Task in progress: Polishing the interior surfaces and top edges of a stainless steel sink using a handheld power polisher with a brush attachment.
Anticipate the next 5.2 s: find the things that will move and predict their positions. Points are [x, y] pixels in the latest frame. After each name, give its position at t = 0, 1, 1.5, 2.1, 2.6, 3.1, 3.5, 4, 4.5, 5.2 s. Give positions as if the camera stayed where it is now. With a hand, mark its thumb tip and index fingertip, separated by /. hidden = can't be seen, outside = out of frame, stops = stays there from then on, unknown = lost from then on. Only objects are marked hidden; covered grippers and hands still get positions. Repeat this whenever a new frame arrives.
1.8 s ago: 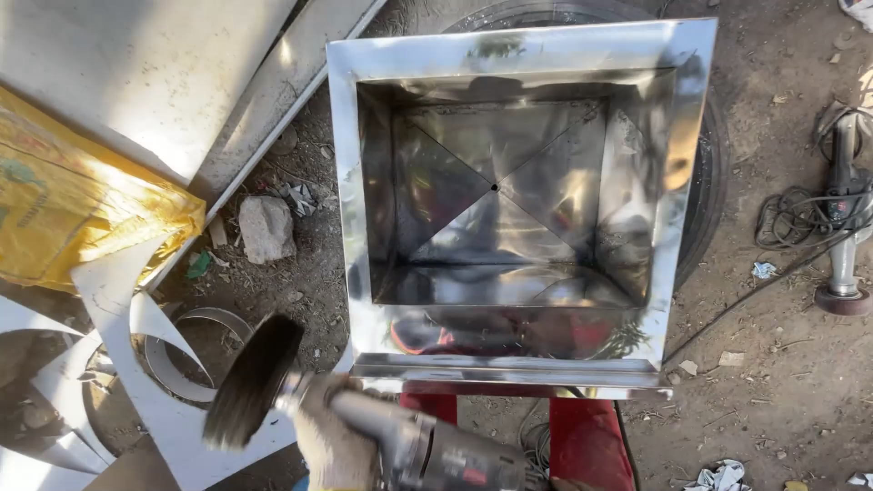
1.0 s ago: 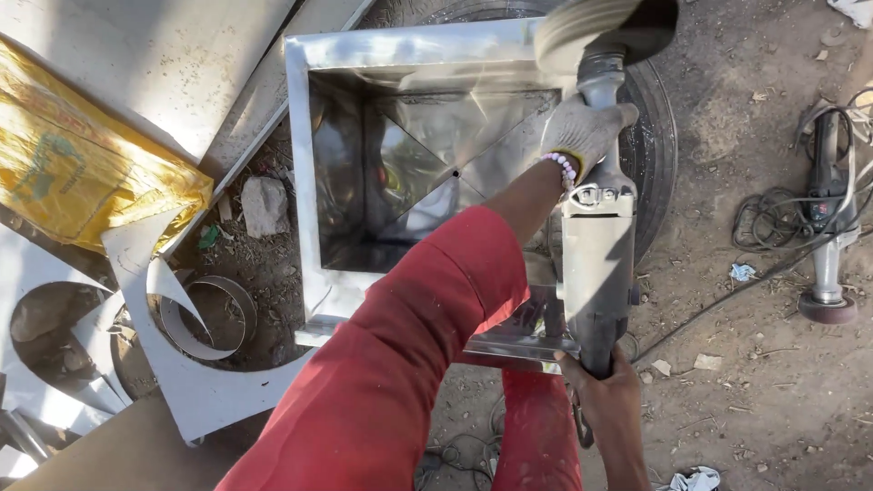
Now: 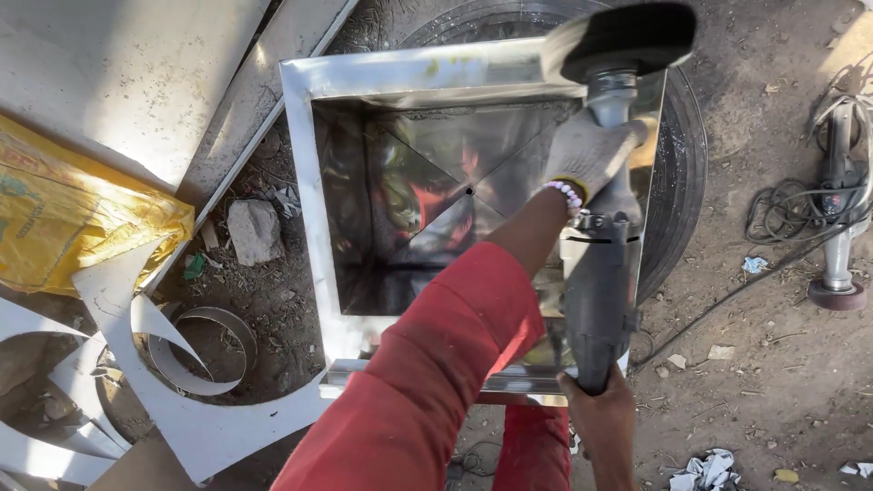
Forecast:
grey power polisher with buffing wheel: [604, 211] [574, 217] [602, 210] [438, 217] [347, 264] [367, 344] [384, 352] [386, 380] [372, 370] [375, 373]
blue polishing compound bar: hidden hidden hidden hidden hidden [390, 265] [445, 244] [665, 55] [652, 72] [563, 83]
left hand: [645, 132]/[632, 138] [612, 130]/[597, 123] [646, 134]/[629, 126] [442, 127]/[434, 125] [324, 182]/[326, 190] [355, 239]/[368, 230] [366, 267]/[385, 270] [338, 329]/[363, 310] [345, 303]/[368, 278] [346, 310]/[370, 285]
right hand: [563, 377]/[576, 365] [551, 377]/[556, 366] [569, 376]/[573, 369] [481, 365]/[492, 347] [435, 412]/[457, 355] [360, 267]/[385, 265] [433, 244]/[439, 236] [675, 53]/[675, 48] [653, 66]/[667, 68] [549, 84]/[564, 86]

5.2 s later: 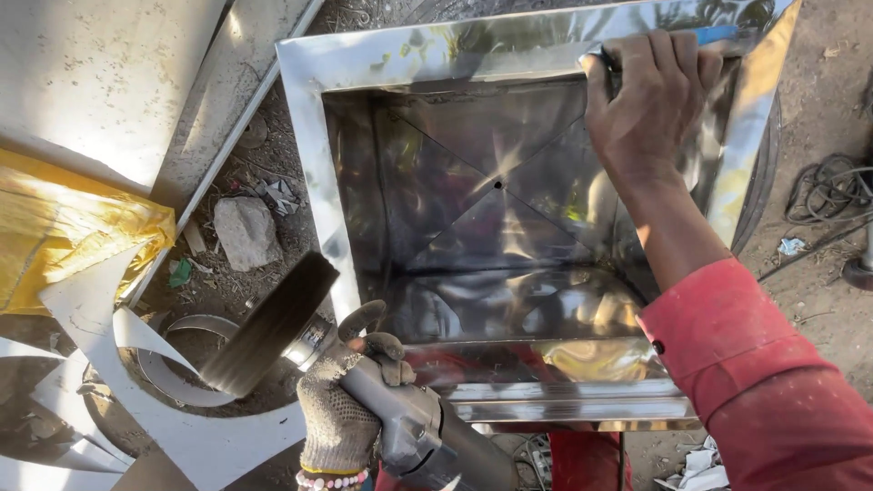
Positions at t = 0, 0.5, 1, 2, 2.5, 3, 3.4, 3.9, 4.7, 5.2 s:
grey power polisher with buffing wheel: [398, 416] [393, 413] [394, 424] [442, 363] [637, 264] [657, 219] [538, 190] [695, 199] [340, 197] [670, 198]
blue polishing compound bar: [608, 56] [576, 50] [576, 47] hidden hidden hidden hidden hidden hidden hidden
left hand: [359, 344]/[382, 308] [357, 342]/[377, 305] [359, 349]/[378, 309] [416, 268]/[411, 292] [666, 183]/[695, 172] [728, 104]/[692, 103] [573, 82]/[549, 91] [775, 83]/[733, 88] [322, 96]/[308, 110] [739, 82]/[707, 95]
right hand: [590, 58]/[609, 60] [561, 46]/[595, 72] [580, 60]/[573, 49] [538, 490]/[584, 432] [625, 447]/[642, 443] [618, 387]/[623, 390] [553, 376]/[562, 361] [642, 377]/[650, 389] [437, 357]/[442, 342] [617, 379]/[630, 386]

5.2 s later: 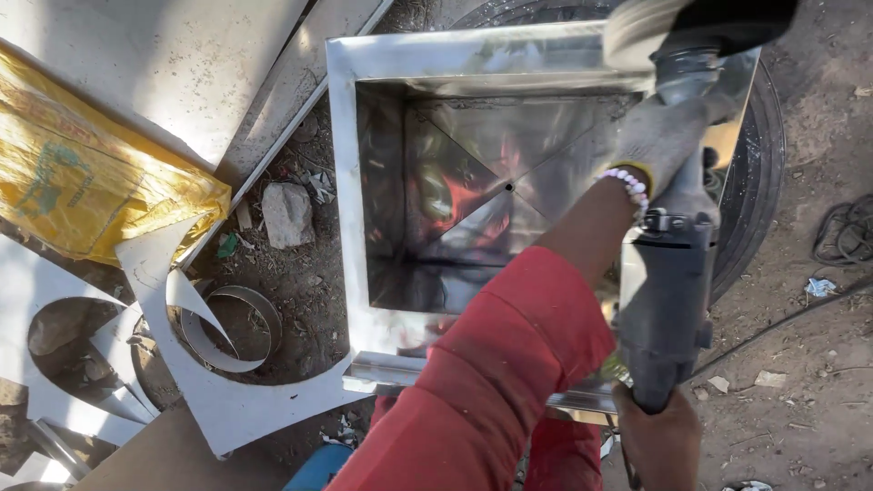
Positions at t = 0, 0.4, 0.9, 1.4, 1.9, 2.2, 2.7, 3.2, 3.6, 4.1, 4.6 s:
grey power polisher with buffing wheel: [675, 211] [550, 222] [665, 213] [591, 208] [369, 189] [488, 192] [637, 204] [484, 188] [738, 202] [641, 201] [676, 217]
left hand: [735, 104]/[711, 117] [596, 120]/[576, 119] [727, 124]/[711, 116] [637, 111]/[627, 121] [367, 105]/[357, 119] [509, 101]/[495, 101] [684, 130]/[669, 119] [499, 99]/[487, 96] [791, 110]/[778, 121] [693, 111]/[672, 103] [739, 131]/[719, 127]
right hand: [617, 387]/[632, 398] [551, 389]/[567, 372] [615, 388]/[620, 394] [570, 388]/[580, 390] [440, 341]/[441, 323] [512, 363]/[520, 359] [583, 384]/[590, 392] [513, 365]/[523, 362] [638, 381]/[646, 403] [614, 388]/[614, 397] [625, 398]/[631, 409]

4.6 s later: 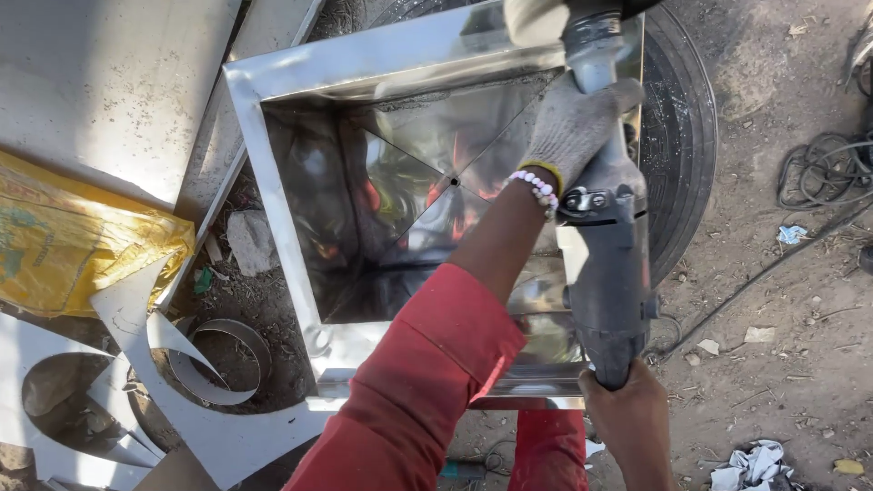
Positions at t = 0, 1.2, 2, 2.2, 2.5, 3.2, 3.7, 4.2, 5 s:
grey power polisher with buffing wheel: [603, 191] [411, 203] [473, 195] [422, 194] [289, 204] [292, 212] [405, 211] [377, 216] [487, 215]
left hand: [639, 97]/[624, 96] [408, 107]/[395, 117] [450, 112]/[463, 100] [410, 115]/[419, 105] [268, 121]/[259, 125] [265, 131]/[264, 135] [395, 115]/[391, 114] [367, 123]/[355, 133] [487, 115]/[479, 118]
right hand: [587, 378]/[596, 388] [468, 369]/[485, 351] [476, 374]/[492, 381] [442, 370]/[455, 370] [369, 357]/[375, 342] [379, 377]/[386, 368] [445, 384]/[457, 382] [420, 379]/[435, 375] [496, 387]/[505, 391]

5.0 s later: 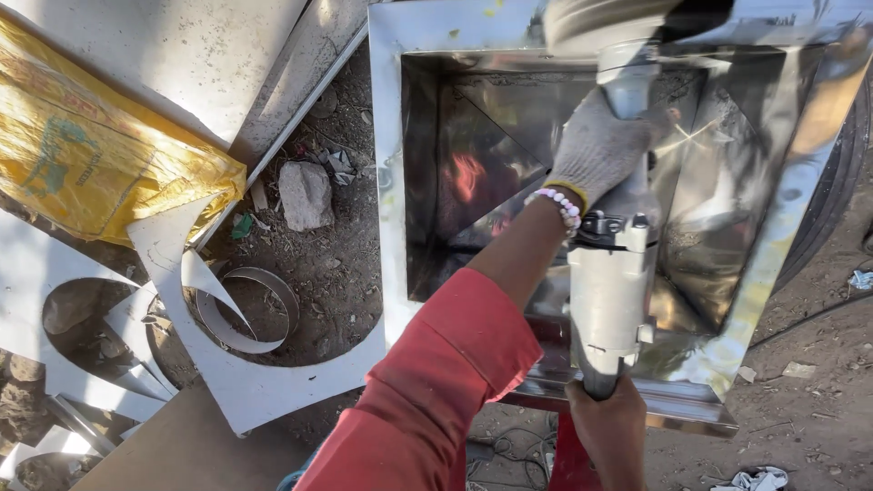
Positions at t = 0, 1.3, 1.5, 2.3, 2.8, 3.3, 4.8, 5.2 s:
grey power polisher with buffing wheel: [617, 218] [710, 236] [597, 214] [674, 212] [510, 166] [517, 237] [551, 418] [579, 444]
left hand: [675, 115]/[642, 114] [815, 138]/[778, 129] [679, 108]/[635, 110] [753, 111]/[713, 113] [462, 70]/[451, 71] [457, 151]/[451, 141] [554, 372]/[533, 330] [613, 414]/[590, 382]
right hand: [575, 389]/[582, 394] [629, 401]/[634, 411] [575, 390]/[588, 385] [632, 388]/[638, 396] [610, 321]/[645, 290] [649, 396]/[665, 377] outside outside

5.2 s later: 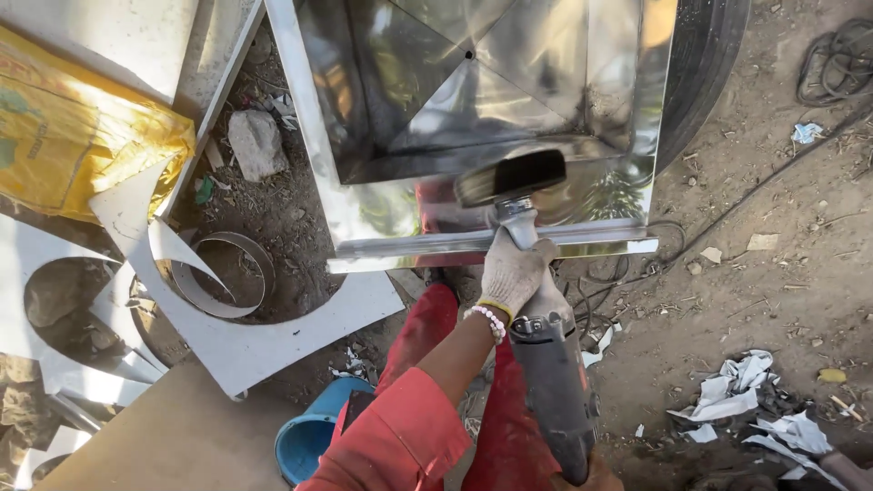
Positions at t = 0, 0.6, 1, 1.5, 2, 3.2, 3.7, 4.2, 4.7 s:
grey power polisher with buffing wheel: [539, 314] [480, 346] [517, 331] [591, 334] [501, 350] [405, 386] [445, 353] [606, 335] [598, 329]
stainless steel sink: [475, 79] [475, 79] [475, 79] [475, 79] [475, 79] [525, 83] [499, 91] stops
left hand: [546, 246]/[529, 232] [486, 291]/[475, 282] [530, 280]/[514, 269] [611, 288]/[596, 281] [508, 292]/[495, 286] [381, 339]/[373, 343] [418, 287]/[409, 293] [625, 278]/[606, 269] [630, 282]/[605, 257]
right hand: [553, 470]/[568, 457] outside/[525, 471] [540, 483]/[555, 469] [580, 482]/[586, 481] [554, 369]/[559, 362] [692, 91]/[758, 60] [548, 473]/[579, 413] [604, 468]/[618, 455] [572, 451]/[588, 449]

